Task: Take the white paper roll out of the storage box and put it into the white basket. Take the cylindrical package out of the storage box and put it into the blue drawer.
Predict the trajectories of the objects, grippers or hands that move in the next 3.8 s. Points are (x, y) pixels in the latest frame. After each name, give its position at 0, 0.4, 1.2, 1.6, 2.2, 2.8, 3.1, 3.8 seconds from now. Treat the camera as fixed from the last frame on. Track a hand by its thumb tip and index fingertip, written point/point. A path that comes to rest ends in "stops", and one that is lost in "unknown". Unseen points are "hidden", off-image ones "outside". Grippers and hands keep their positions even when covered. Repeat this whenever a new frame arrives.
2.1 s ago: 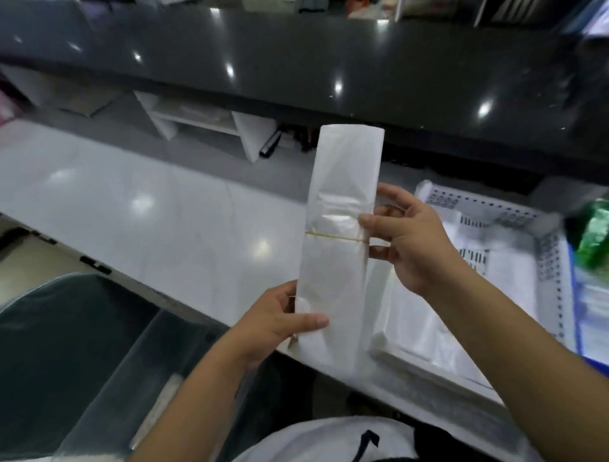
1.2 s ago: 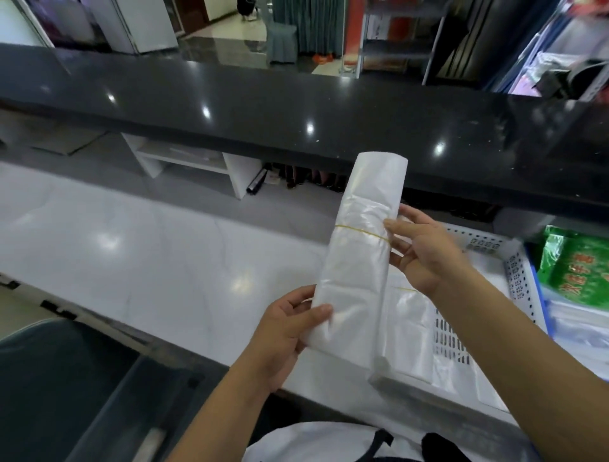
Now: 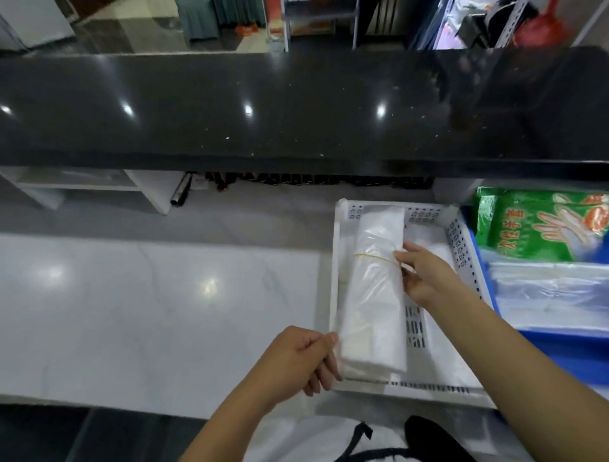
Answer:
white plastic bag bundle with rubber band: (375, 286) (362, 294) (362, 295) (364, 300) (360, 290) stops
left hand: (335, 329)/(337, 368) (357, 312)/(339, 274) (375, 361)/(352, 281) (372, 355)/(349, 285) outside outside outside outside
right hand: (392, 260)/(393, 243) (355, 287)/(380, 235) (348, 275)/(351, 240) (343, 272)/(348, 234) outside outside outside outside

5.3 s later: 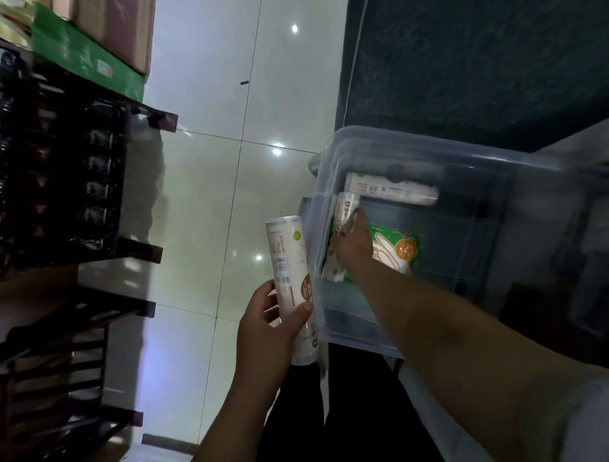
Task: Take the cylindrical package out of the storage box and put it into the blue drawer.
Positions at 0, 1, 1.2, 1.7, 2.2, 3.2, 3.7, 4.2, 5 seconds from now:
white printed cylindrical package: (291, 286) outside outside outside outside outside outside outside outside
white printed cylindrical package: (340, 235) outside hidden hidden outside outside stops
left hand: (306, 302)/(287, 277) outside outside unknown
right hand: (339, 232)/(354, 209) outside unknown

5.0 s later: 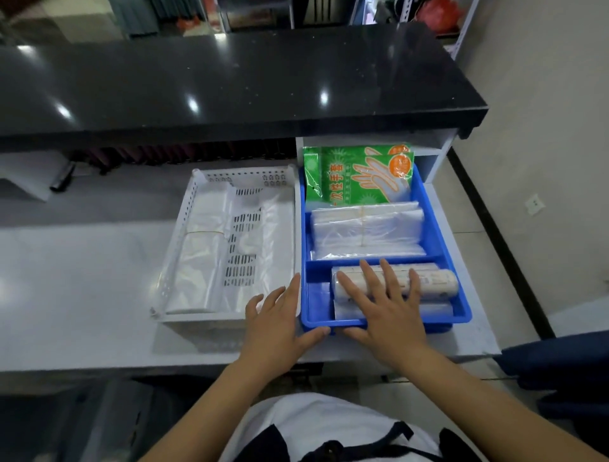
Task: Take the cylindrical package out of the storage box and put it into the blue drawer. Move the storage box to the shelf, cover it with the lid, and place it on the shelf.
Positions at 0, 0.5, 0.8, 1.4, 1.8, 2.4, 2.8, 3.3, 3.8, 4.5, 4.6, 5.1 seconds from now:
clear plastic storage box: (86, 424) (86, 424) (86, 424) (86, 424) (86, 424) (87, 452) outside outside outside outside outside outside
left hand: (329, 324)/(301, 269) (332, 323)/(302, 270) (315, 316)/(285, 267) outside outside outside outside outside outside outside outside outside
right hand: (336, 325)/(344, 273) (336, 326)/(343, 273) (340, 324)/(344, 271) outside outside outside outside outside (26, 426)/(37, 458) outside outside unknown

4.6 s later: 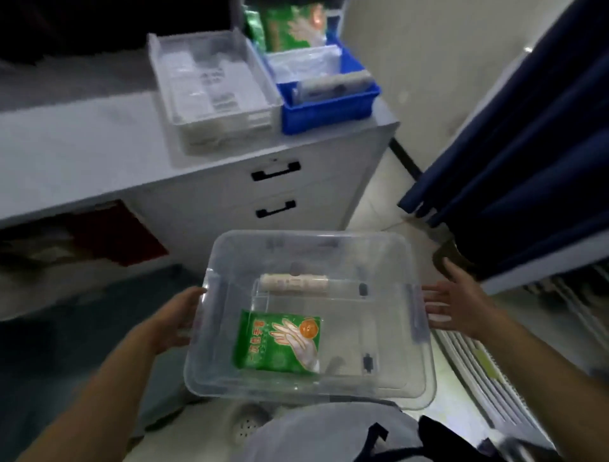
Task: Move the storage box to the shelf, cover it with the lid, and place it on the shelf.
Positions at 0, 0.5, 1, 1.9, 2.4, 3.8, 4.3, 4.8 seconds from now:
clear plastic storage box: (310, 316) (441, 276) (475, 185) (430, 80) (393, 47) outside outside outside
left hand: (211, 294)/(213, 309) (408, 183)/(399, 192) (481, 95)/(462, 108) (408, 14)/(405, 18) (355, 3)/(349, 19) outside outside outside
right hand: (440, 262)/(417, 292) (607, 326)/(560, 333) (600, 229)/(562, 239) (513, 71)/(497, 85) (459, 8)/(447, 30) outside outside outside

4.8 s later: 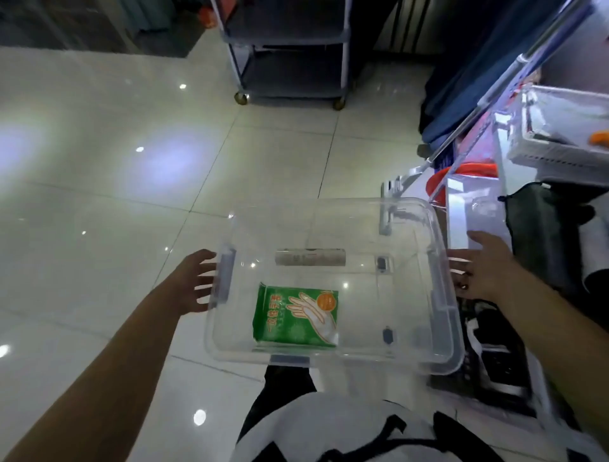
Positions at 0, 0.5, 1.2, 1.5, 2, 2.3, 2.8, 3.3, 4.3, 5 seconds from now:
clear plastic storage box: (333, 286) (380, 159) (413, 159) (399, 185) (379, 230) (378, 239) (372, 240) stops
clear plastic box lid: hidden hidden hidden (484, 235) (484, 235) (484, 235) (484, 235) (484, 235) (426, 219) (395, 196)
left hand: (219, 255)/(227, 265) (313, 114)/(315, 123) (394, 114)/(396, 118) (403, 144)/(404, 148) (391, 193)/(390, 195) (391, 202)/(389, 206) (397, 208)/(392, 209) (446, 236)/(468, 229) (407, 213)/(415, 220) (414, 176)/(423, 172)
right hand: (460, 230)/(438, 251) (508, 177)/(482, 187) (492, 224)/(458, 229) (427, 250)/(409, 246) (393, 286)/(382, 281) (394, 297)/(382, 293) (391, 294)/(388, 305) (373, 279)/(388, 294) (375, 276)/(389, 291) (399, 253)/(411, 258)

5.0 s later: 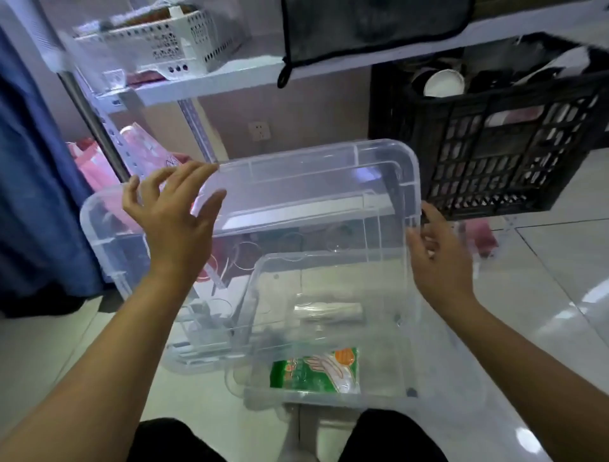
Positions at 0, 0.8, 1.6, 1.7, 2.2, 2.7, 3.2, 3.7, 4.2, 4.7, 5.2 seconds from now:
clear plastic storage box: (347, 338) (347, 338) (347, 338) (347, 338) (347, 338) (347, 338) (347, 338) (347, 338) (342, 334) (333, 338) (280, 248)
clear plastic box lid: (262, 248) (350, 322) (363, 327) (362, 329) (358, 326) (338, 328) (336, 327) (341, 321) (342, 319) (332, 291) (274, 191)
left hand: (221, 182)/(211, 165) (276, 300)/(270, 270) (263, 307)/(256, 306) (259, 314)/(249, 311) (266, 306)/(251, 286) (341, 351)/(338, 315) (343, 351)/(340, 315) (291, 342)/(286, 305) (243, 374)/(249, 359) (200, 330)/(217, 323) (116, 265)/(148, 250)
right hand: (410, 228)/(419, 202) (453, 297)/(454, 291) (304, 343)/(313, 314) (304, 342)/(312, 313) (303, 342)/(309, 310) (458, 274)/(466, 295) (441, 319)/(458, 320) (457, 320)/(472, 315) (472, 377)/(465, 363) (478, 314)/(468, 309) (433, 208)/(425, 204)

